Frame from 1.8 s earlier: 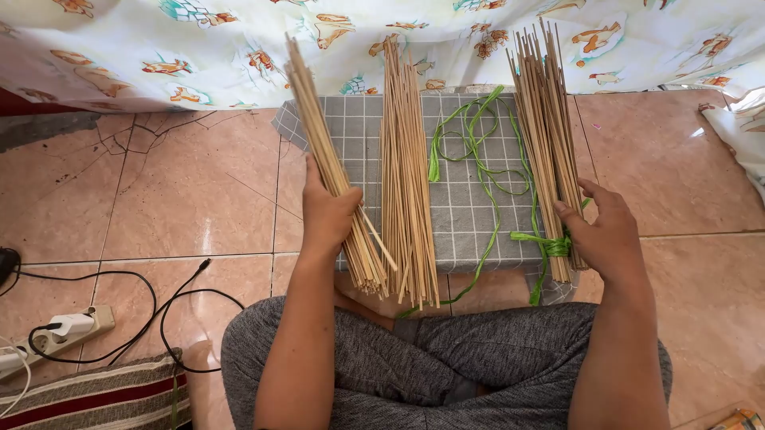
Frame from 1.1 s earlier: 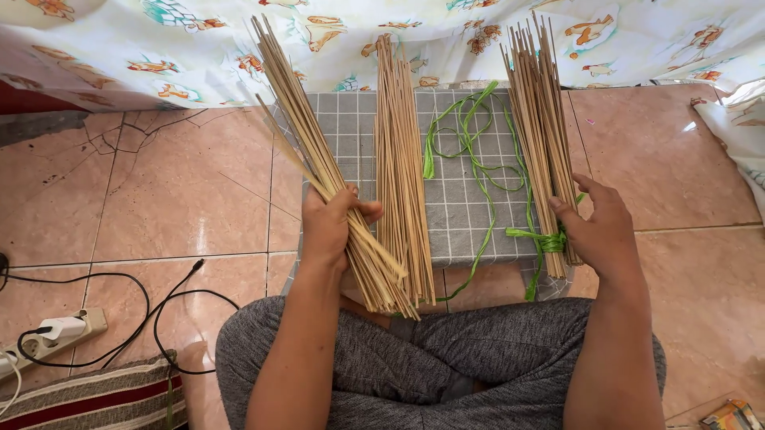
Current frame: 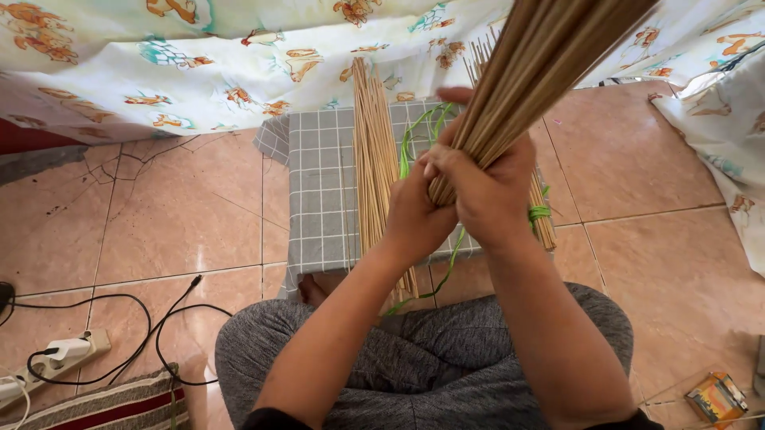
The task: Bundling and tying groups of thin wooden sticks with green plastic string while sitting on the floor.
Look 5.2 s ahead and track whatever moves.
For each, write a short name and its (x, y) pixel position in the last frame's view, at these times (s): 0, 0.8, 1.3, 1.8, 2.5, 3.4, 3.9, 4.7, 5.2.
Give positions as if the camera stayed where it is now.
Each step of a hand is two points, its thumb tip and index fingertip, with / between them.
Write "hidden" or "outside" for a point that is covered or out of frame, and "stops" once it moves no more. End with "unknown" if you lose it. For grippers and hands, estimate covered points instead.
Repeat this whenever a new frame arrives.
bundle of thin wooden sticks: (514, 96) (504, 81) (489, 80) (498, 78) (511, 83) (528, 90) (499, 86) (514, 96) (546, 94)
left hand: (468, 194)/(448, 166) (458, 181)/(449, 165) (454, 190)/(442, 194) (451, 195)/(447, 196) (450, 191)/(442, 197) (472, 212)/(456, 197) (460, 198)/(452, 197) (458, 197)/(461, 191) (485, 219)/(481, 210)
right hand: (431, 154)/(446, 96) (422, 160)/(450, 118) (416, 160)/(437, 126) (425, 154)/(429, 140) (423, 159)/(430, 148) (446, 135)/(454, 130) (425, 147)/(449, 111) (429, 153)/(439, 135) (455, 142)/(465, 131)

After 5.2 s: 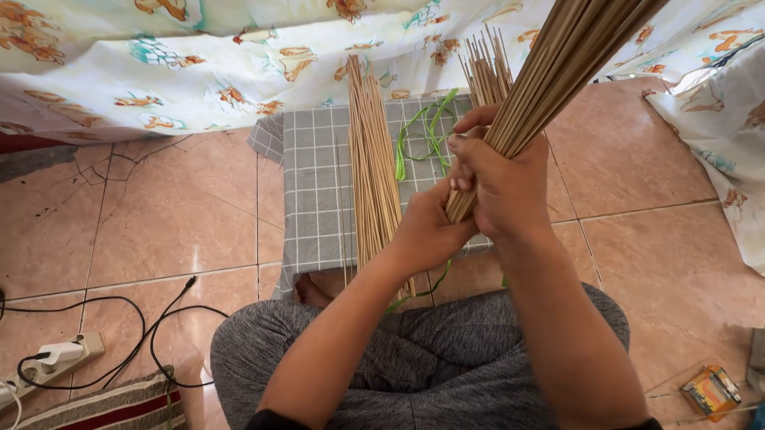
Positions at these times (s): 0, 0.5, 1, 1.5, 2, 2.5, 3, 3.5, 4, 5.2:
bundle of thin wooden sticks: (544, 90) (374, 118) (399, 128) (381, 143) (187, 163) (138, 176) (189, 135) (284, 144) (343, 143) (330, 142)
green plastic string: (445, 269) (445, 269) (440, 186) (460, 173) (389, 143) (383, 128) (438, 174) (425, 157) (417, 155) (426, 161)
left hand: (482, 217)/(478, 207) (405, 214)/(409, 209) (423, 219)/(425, 218) (424, 233)/(432, 234) (251, 187)/(268, 176) (180, 171)/(191, 168) (262, 159)/(269, 147) (329, 172)/(349, 181) (415, 199)/(410, 216) (400, 211)/(331, 167)
right hand: (452, 139)/(461, 128) (490, 167)/(498, 148) (460, 192)/(449, 182) (478, 183)/(477, 173) (528, 163)/(526, 159) (656, 168)/(661, 139) (717, 184)/(709, 184) (446, 205)/(437, 198) (410, 278)/(395, 200) (404, 251)/(414, 248)

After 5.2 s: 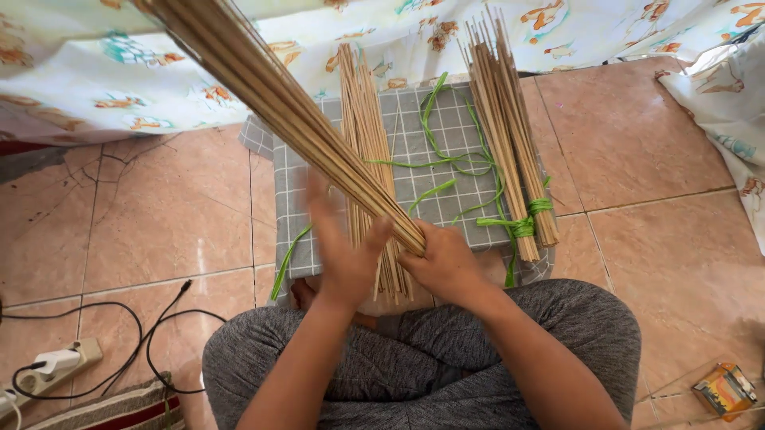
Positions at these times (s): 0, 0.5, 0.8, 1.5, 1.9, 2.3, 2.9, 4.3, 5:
bundle of thin wooden sticks: (317, 141) (237, 222) (221, 237) (289, 263) (288, 250) (182, 247) (229, 301) (184, 335) (237, 350)
green plastic string: (418, 165) (430, 165) (430, 165) (405, 168) (404, 173) (409, 230) (425, 268) (385, 284) (415, 356)
left hand: (390, 221)/(316, 172) (402, 293)/(397, 251) (396, 268)/(400, 230) (414, 254)/(409, 215) (397, 227)/(390, 219) (332, 195)/(331, 198) (397, 297)/(375, 294) (351, 286)/(349, 288) (383, 338)/(373, 338)
right hand: (399, 256)/(410, 251) (411, 262)/(422, 262) (420, 259)/(423, 246) (435, 213)/(433, 208) (420, 227)/(412, 226) (453, 251)/(442, 244) (435, 289)/(431, 290) (437, 396)/(445, 389) (480, 370)/(469, 363)

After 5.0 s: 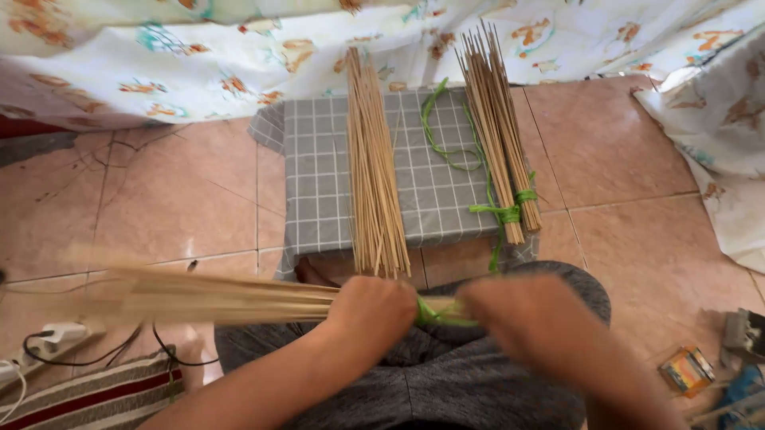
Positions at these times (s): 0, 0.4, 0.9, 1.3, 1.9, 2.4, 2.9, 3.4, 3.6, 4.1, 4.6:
bundle of thin wooden sticks: (269, 301) (240, 310) (231, 325) (298, 343) (378, 342) (384, 295) (383, 296) (383, 294) (383, 293) (385, 284) (382, 285)
green plastic string: (426, 311) (415, 272) (404, 267) (461, 363) (415, 254) (410, 207) (413, 205) (418, 204) (418, 204) stops
left hand: (396, 300)/(387, 299) (383, 278)/(381, 280) (372, 275)/(370, 275) (431, 351)/(422, 351) (431, 266)/(424, 256) (428, 210)/(410, 176) (426, 208)/(417, 185) (412, 194)/(413, 184) (416, 197)/(416, 199) (423, 200)/(423, 189) (414, 203)/(418, 203)
right hand: (482, 316)/(474, 310) (444, 371)/(450, 363) (426, 358)/(420, 341) (469, 295)/(473, 298) (472, 292)/(470, 291) (424, 194)/(420, 207) (440, 190)/(436, 203) (431, 199)/(430, 189) (428, 198)/(432, 187) (420, 206)/(415, 197) (428, 188)/(421, 182)

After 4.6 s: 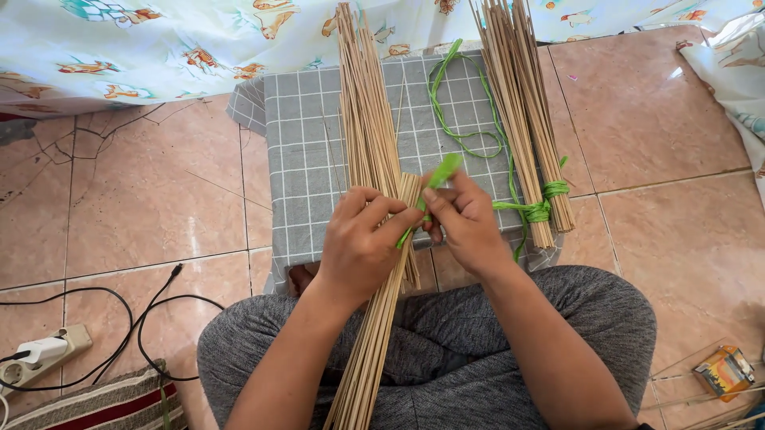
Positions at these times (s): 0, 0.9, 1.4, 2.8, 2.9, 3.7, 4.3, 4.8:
bundle of thin wooden sticks: (378, 313) (373, 317) (372, 319) (372, 318) (390, 317) (523, 81) (562, 83) (535, 110)
green plastic string: (421, 205) (408, 210) (398, 225) (401, 223) (419, 230) (597, 205) (594, 185) (551, 189)
left hand: (413, 213)/(417, 214) (403, 204)/(410, 210) (384, 192)/(393, 190) (382, 193)/(388, 196) (402, 205)/(407, 203) (328, 192)/(345, 175) (339, 191)/(348, 178) (359, 193)/(352, 183)
right hand: (429, 191)/(420, 182) (416, 224)/(424, 234) (416, 247)/(438, 273) (488, 213)/(460, 197) (441, 222)/(405, 209) (571, 207)/(606, 207) (569, 182)/(592, 144) (539, 195)/(563, 170)

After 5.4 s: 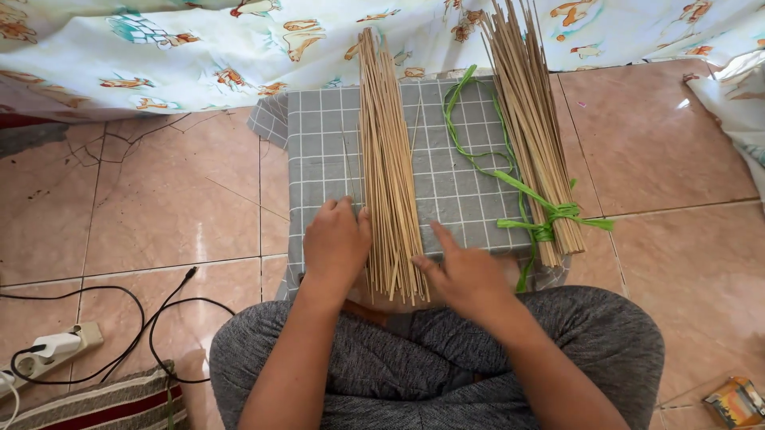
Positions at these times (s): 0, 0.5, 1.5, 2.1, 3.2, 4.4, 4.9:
bundle of thin wooden sticks: (387, 171) (394, 171) (383, 181) (392, 103) (413, 85) (552, 110) (504, 101)
left hand: (365, 211)/(349, 203) (387, 216)/(383, 210) (409, 205)/(411, 200) (437, 176)/(429, 195) (440, 169)/(439, 186) (464, 212)/(459, 218) (448, 199)/(426, 222)
right hand: (416, 256)/(432, 225) (392, 256)/(419, 215) (397, 302)/(402, 248) (468, 238)/(463, 203) (420, 232)/(423, 202) (427, 188)/(469, 68) (403, 160)/(411, 132)

